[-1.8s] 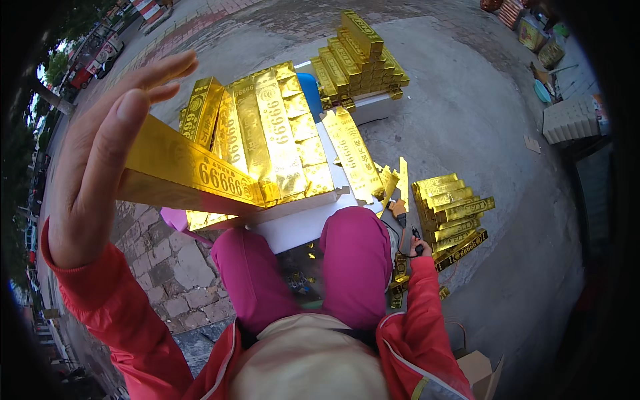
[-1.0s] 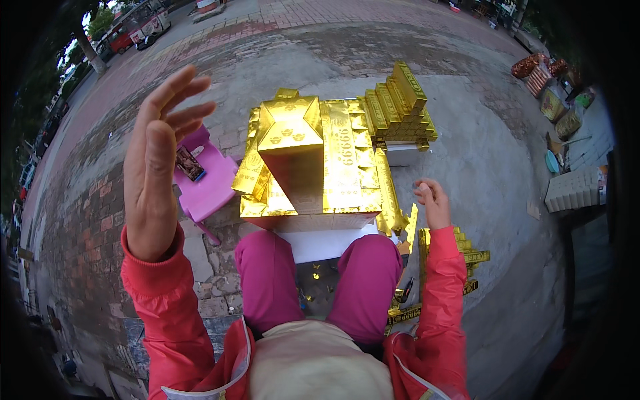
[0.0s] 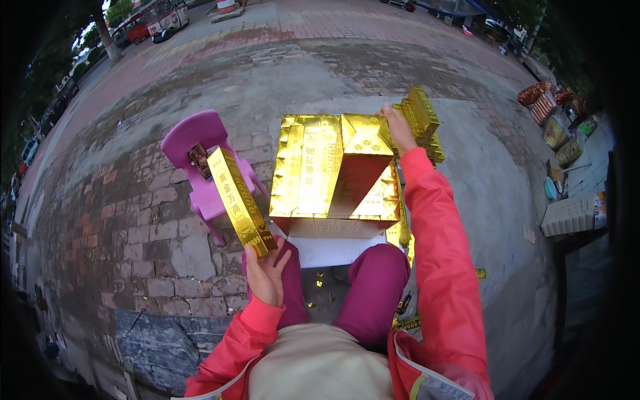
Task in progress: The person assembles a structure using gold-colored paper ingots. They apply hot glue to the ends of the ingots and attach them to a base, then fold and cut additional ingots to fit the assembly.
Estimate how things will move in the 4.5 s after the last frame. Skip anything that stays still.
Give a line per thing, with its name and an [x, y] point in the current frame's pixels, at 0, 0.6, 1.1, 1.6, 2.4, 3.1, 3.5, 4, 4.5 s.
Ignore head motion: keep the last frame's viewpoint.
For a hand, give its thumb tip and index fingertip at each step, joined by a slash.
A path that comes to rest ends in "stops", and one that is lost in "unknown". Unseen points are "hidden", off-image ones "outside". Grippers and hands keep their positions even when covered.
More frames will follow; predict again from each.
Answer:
gold paper ingot bar: [240, 202] [188, 172] [237, 120] [205, 214] [241, 132] [237, 132] [244, 133] [247, 131] [240, 123]
gold paper-covered box base with upright post: [335, 175] [301, 185] [324, 195] [323, 192] [333, 174] [334, 177] [335, 178] [336, 178] [321, 170]
left hand: [243, 245]/[260, 230] [196, 200]/[213, 182] [232, 130]/[257, 127] [224, 233]/[236, 217] [250, 158]/[263, 151] [252, 166]/[264, 157] [263, 171]/[271, 158] [263, 169]/[274, 161] [279, 180]/[278, 165]
right hand: [384, 105]/[380, 109] [375, 175]/[372, 171] [339, 284]/[345, 262] [408, 174]/[408, 170] [383, 232]/[386, 223] [379, 161]/[377, 142] [354, 149]/[360, 121] [352, 152]/[357, 124] [358, 164]/[360, 141]

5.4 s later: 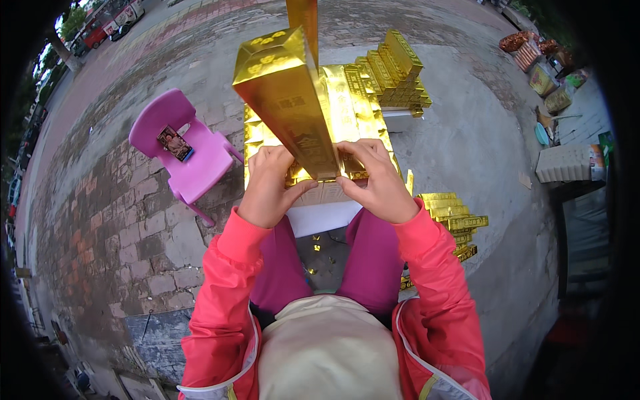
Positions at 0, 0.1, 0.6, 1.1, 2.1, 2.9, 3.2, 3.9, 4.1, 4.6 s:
gold paper ingot bar: [292, 108] [349, 102] [332, 101] [333, 96] [249, 121] [218, 136] [229, 167] [234, 176] stops
black hot glue gun: hidden hidden hidden hidden [419, 252] [432, 217] [510, 150] [347, 209] [351, 206] [368, 194]
left hand: [312, 186]/[309, 153] [310, 186]/[308, 153] [305, 184]/[304, 154] [310, 178]/[307, 151] [299, 178]/[295, 162] [247, 180]/[246, 147] [230, 190]/[250, 169] [249, 196]/[267, 178] stops
right hand: [343, 179]/[340, 144] [343, 180]/[342, 146] [338, 182]/[340, 151] [339, 176]/[340, 146] [471, 199]/[467, 197] [423, 237]/[423, 237] [470, 194]/[462, 169] [342, 240]/[349, 204] [345, 238]/[352, 205] [352, 228]/[359, 204]

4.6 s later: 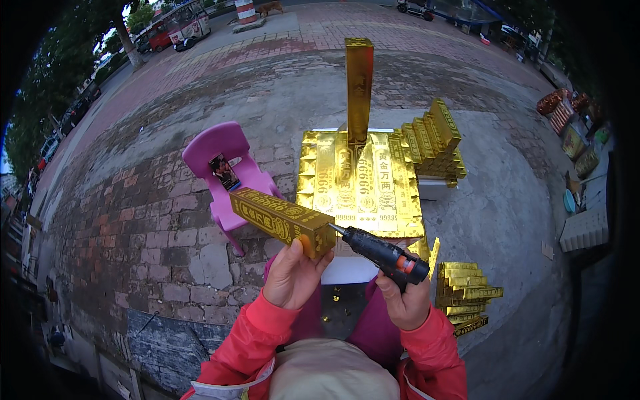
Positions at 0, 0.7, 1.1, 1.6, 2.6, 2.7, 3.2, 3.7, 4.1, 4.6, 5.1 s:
black hot glue gun: [386, 257] [393, 251] [390, 259] [385, 268] [378, 281] [380, 279] [394, 274] [402, 272] [396, 268] [386, 284] [393, 276]
right hand: [372, 283]/[382, 264] [379, 278]/[387, 255] [380, 282]/[386, 265] [378, 288]/[386, 268] [365, 299]/[377, 277] [366, 298]/[379, 277] [377, 291]/[387, 274] [377, 291]/[390, 265] [375, 287]/[388, 261] [375, 301]/[387, 276] [375, 295]/[388, 270]

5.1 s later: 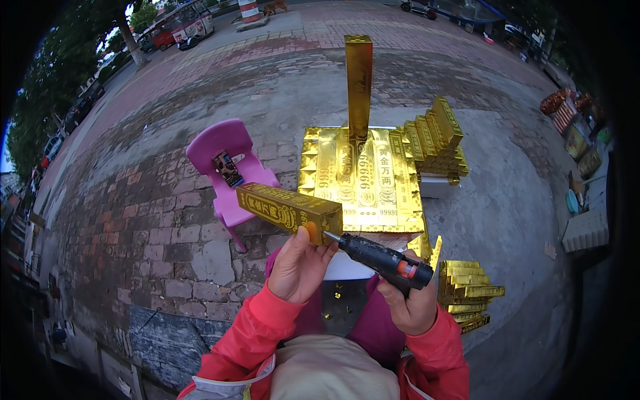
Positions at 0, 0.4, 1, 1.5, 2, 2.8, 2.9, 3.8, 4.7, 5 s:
gold paper ingot bar: [290, 211] [291, 211] [292, 212] [290, 210] [293, 212] [293, 212] [292, 213] [294, 212] [269, 176] [284, 162]
black hot glue gun: [386, 262] [397, 250] [396, 247] [391, 265] [395, 254] [403, 246] [400, 249] [402, 258] [470, 276] [427, 319]
left hand: [297, 228]/[318, 216] [295, 228]/[319, 213] [296, 229]/[321, 214] [296, 228]/[318, 215] [296, 230]/[321, 215] [297, 232]/[320, 216] [295, 231]/[320, 216] [289, 230]/[316, 215] [304, 213]/[302, 187] [328, 209]/[319, 183]
right hand: [374, 289]/[387, 264] [384, 278]/[399, 252] [383, 277]/[396, 251] [380, 292]/[393, 270] [381, 284]/[394, 256] [390, 277]/[398, 257] [387, 279]/[396, 259] [390, 288]/[398, 267] [470, 284]/[461, 284] [430, 314]/[426, 313]

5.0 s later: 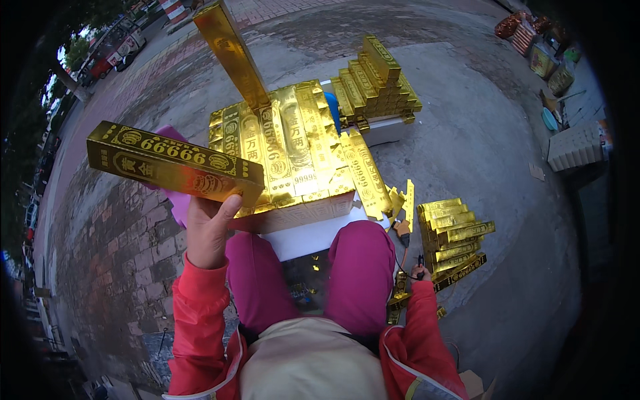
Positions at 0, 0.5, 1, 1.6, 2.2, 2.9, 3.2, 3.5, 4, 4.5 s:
gold paper ingot bar: [176, 165] [222, 121] [232, 120] [272, 117] [284, 123] stops
black hot glue gun: [420, 268] [400, 277] stops
left hand: [234, 197]/[223, 170] [273, 194]/[259, 160] [269, 197]/[260, 162] [271, 208]/[261, 164] [275, 209]/[266, 168] stops
right hand: [421, 263]/[417, 262] [394, 194]/[395, 174] [289, 195]/[280, 159] [298, 197]/[293, 164] [303, 200]/[294, 166] stops

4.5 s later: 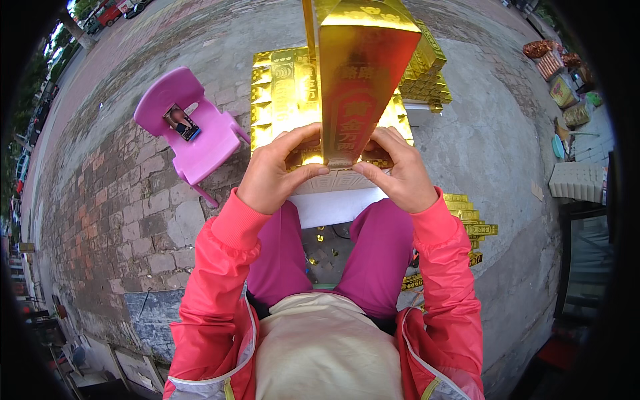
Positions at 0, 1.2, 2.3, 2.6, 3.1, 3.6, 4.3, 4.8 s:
gold paper ingot bar: [358, 82] [362, 84] [363, 88] [359, 100] [357, 122] [355, 126] [353, 131] [350, 131]
right hand: [358, 167]/[358, 133] [360, 168]/[356, 132] [382, 143]/[376, 100] [230, 19]/outside [241, 31]/[286, 38] [264, 40]/[285, 39] [243, 32]/[294, 50] [234, 44]/[280, 50]

